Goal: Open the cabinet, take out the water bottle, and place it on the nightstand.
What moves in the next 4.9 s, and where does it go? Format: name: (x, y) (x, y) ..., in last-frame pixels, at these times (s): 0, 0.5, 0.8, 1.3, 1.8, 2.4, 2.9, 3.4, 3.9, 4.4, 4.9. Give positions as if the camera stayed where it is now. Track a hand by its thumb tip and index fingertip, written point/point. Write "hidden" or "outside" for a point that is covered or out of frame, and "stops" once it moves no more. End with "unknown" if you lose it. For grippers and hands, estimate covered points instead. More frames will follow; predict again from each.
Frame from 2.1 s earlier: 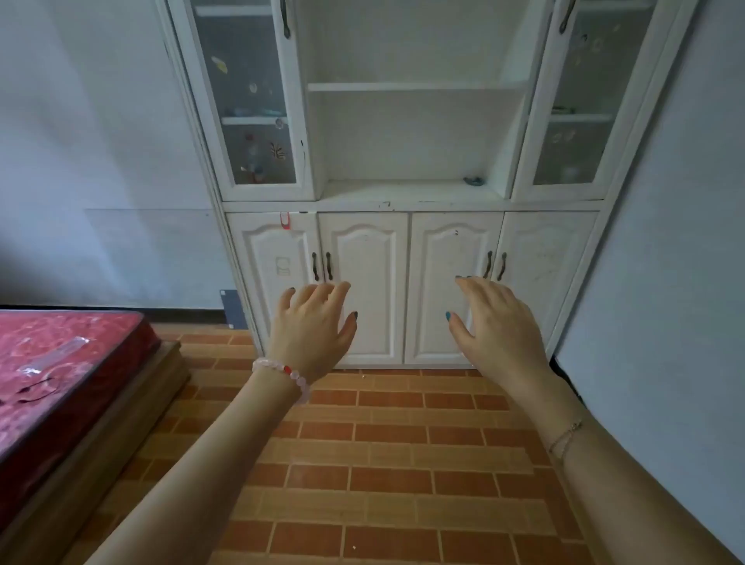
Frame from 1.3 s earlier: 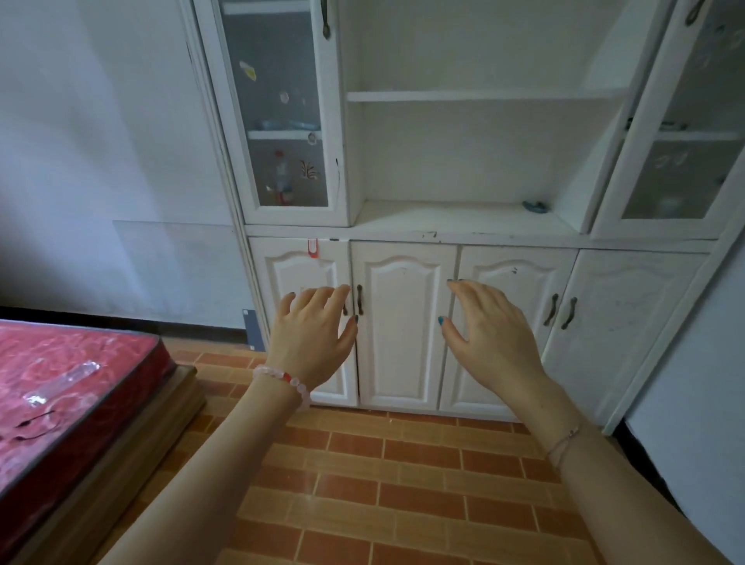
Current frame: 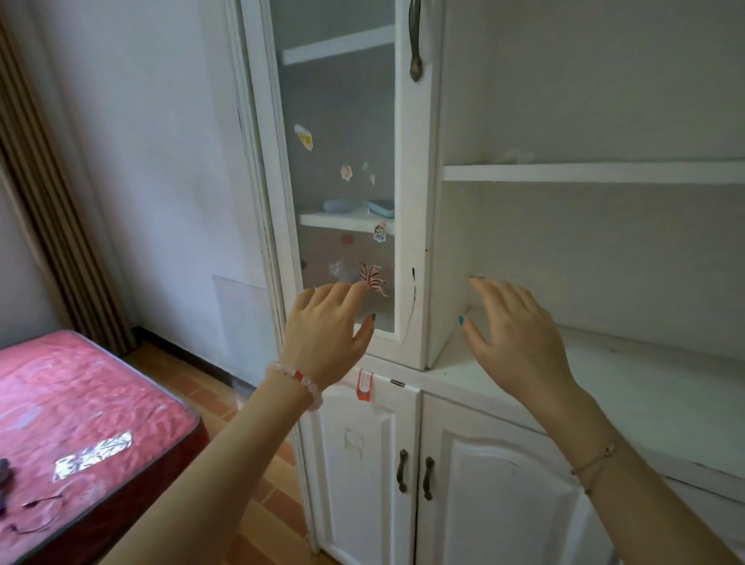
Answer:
white-framed glass cabinet door with stickers: (342, 151) (342, 151) (342, 151) (340, 124) (337, 129) (289, 133) (212, 124) (182, 118) (188, 212) stops
left hand: (370, 315)/(363, 298) (369, 251)/(367, 232) (398, 148)/(402, 117) (398, 73)/(419, 39) (382, 60)/(399, 32) (235, 34)/outside (44, 46)/(71, 4) outside (77, 207)/(86, 169) (214, 321)/(221, 287) (252, 353)/(252, 328)
right hand: (469, 319)/(476, 282) (437, 260)/(447, 235) (434, 215)/(448, 189) (438, 193)/(448, 161) (448, 226)/(459, 194) (349, 249)/(360, 210) (216, 255)/(233, 212) (147, 245)/(168, 200) (175, 276)/(198, 234) (272, 331)/(295, 292) (330, 349)/(338, 321)

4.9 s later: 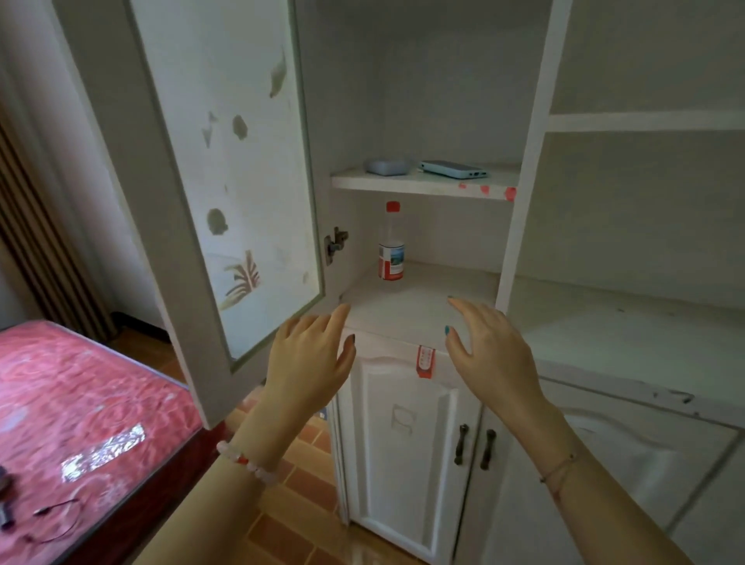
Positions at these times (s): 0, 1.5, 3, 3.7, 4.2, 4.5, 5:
clear water bottle with red cap: (392, 243) (395, 248) (356, 439) hidden hidden hidden hidden
left hand: (353, 338)/(345, 309) (365, 280)/(364, 272) (289, 415)/(317, 396) unknown
right hand: (450, 329)/(451, 297) (380, 278)/(395, 267) (351, 513)/(356, 454) unknown

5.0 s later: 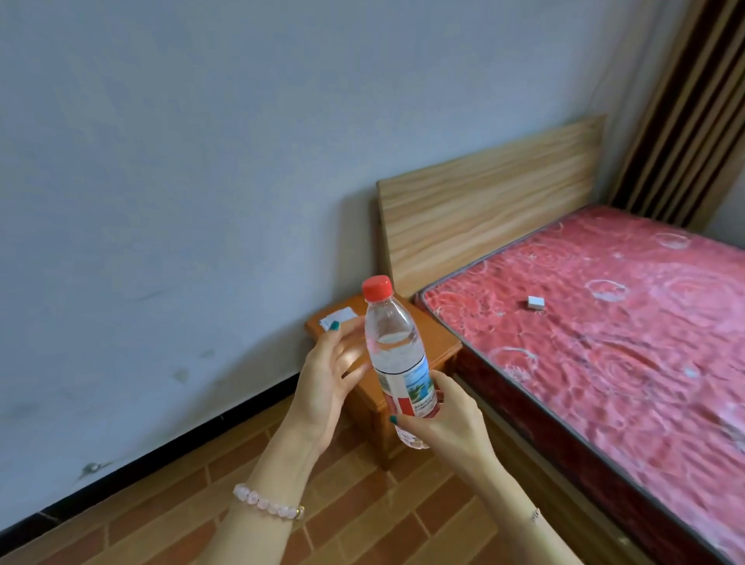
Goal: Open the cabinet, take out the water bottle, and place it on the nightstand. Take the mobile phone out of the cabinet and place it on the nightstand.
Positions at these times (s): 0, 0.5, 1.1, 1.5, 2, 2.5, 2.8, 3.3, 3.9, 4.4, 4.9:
clear water bottle with red cap: (399, 362) (429, 305) (387, 270) (372, 271) (370, 277) stops
left hand: (344, 323)/(373, 314) (397, 267)/(418, 267) (364, 241)/(375, 244) (350, 253)/(359, 253) (348, 269)/(352, 273) (360, 286)/(354, 284) (364, 284)/(354, 278) (358, 241)/(351, 236) (369, 233)/(364, 221) (432, 216)/(434, 208) (573, 298)/(593, 280)
right hand: (391, 419)/(409, 379) (423, 341)/(435, 323) (382, 290)/(392, 281) (372, 289)/(379, 278) (370, 292)/(375, 282) (372, 290)/(376, 281) (380, 288)/(381, 276) (396, 239)/(396, 229) (409, 220)/(419, 209) (474, 222)/(495, 213) (631, 326)/(695, 319)

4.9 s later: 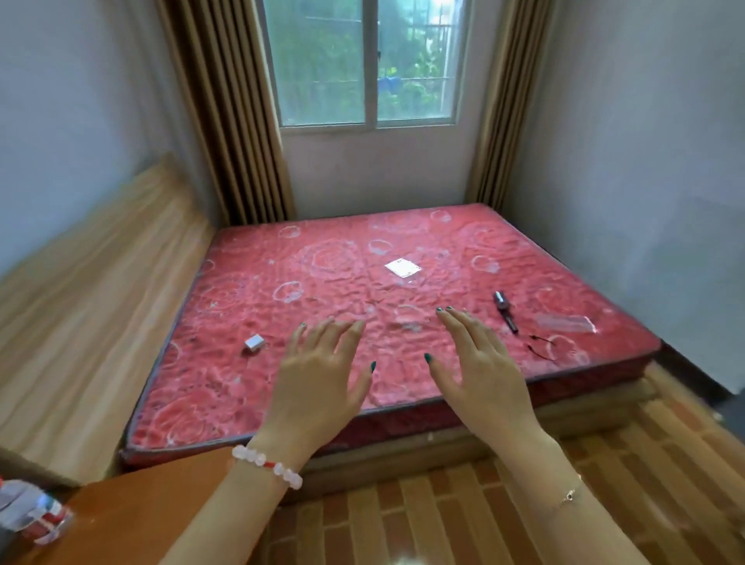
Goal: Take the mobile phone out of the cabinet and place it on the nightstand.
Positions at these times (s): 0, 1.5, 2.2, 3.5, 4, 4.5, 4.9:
left hand: (369, 362)/(357, 330) outside outside outside outside outside outside
right hand: (427, 354)/(438, 313) outside outside outside outside unknown

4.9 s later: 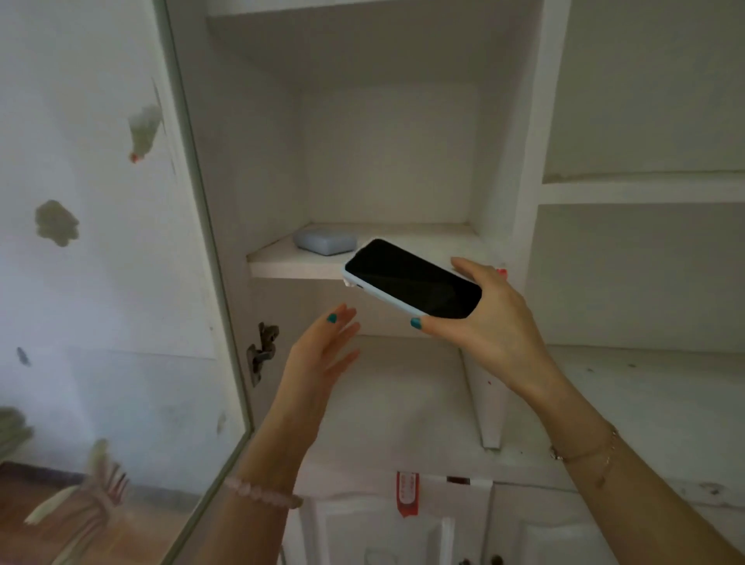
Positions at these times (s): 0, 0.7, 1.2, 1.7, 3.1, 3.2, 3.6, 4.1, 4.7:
mobile phone in light blue case: (413, 282) (380, 423) (354, 468) outside hidden hidden hidden hidden hidden
left hand: (334, 320)/(350, 302) (288, 405)/(331, 394) (265, 459)/(303, 441) outside unknown
right hand: (412, 318)/(449, 250) (369, 484)/(410, 399) (351, 539)/(378, 445) outside unknown

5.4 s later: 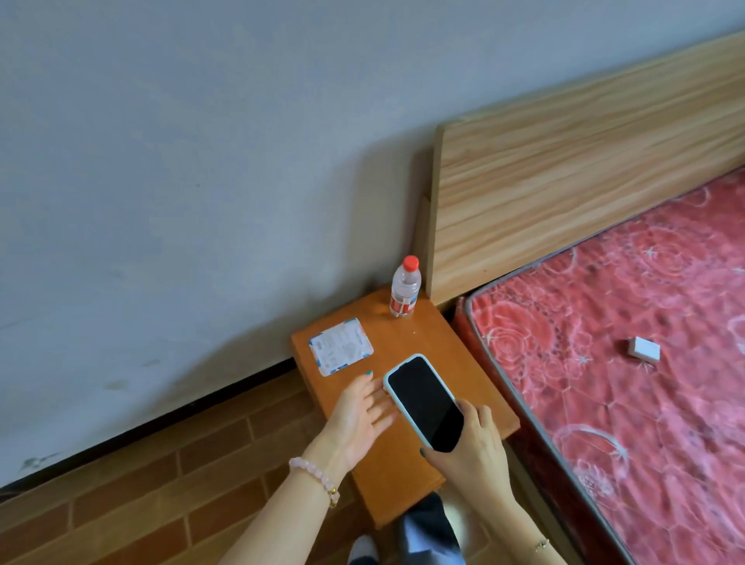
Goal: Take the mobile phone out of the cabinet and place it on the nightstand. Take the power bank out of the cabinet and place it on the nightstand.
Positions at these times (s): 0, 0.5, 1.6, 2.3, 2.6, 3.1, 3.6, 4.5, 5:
mobile phone in light blue case: (425, 403) (442, 344) (443, 342) (440, 358) (440, 358) (440, 358) hidden hidden hidden
left hand: (377, 372)/(395, 376) (400, 326)/(392, 321) (392, 343)/(377, 318) (418, 300)/(415, 253) (423, 368)/(434, 298) outside unknown
right hand: (423, 446)/(451, 399) (440, 368)/(460, 345) (449, 354)/(463, 340) (535, 318)/(566, 288) (550, 426)/(612, 382) outside unknown

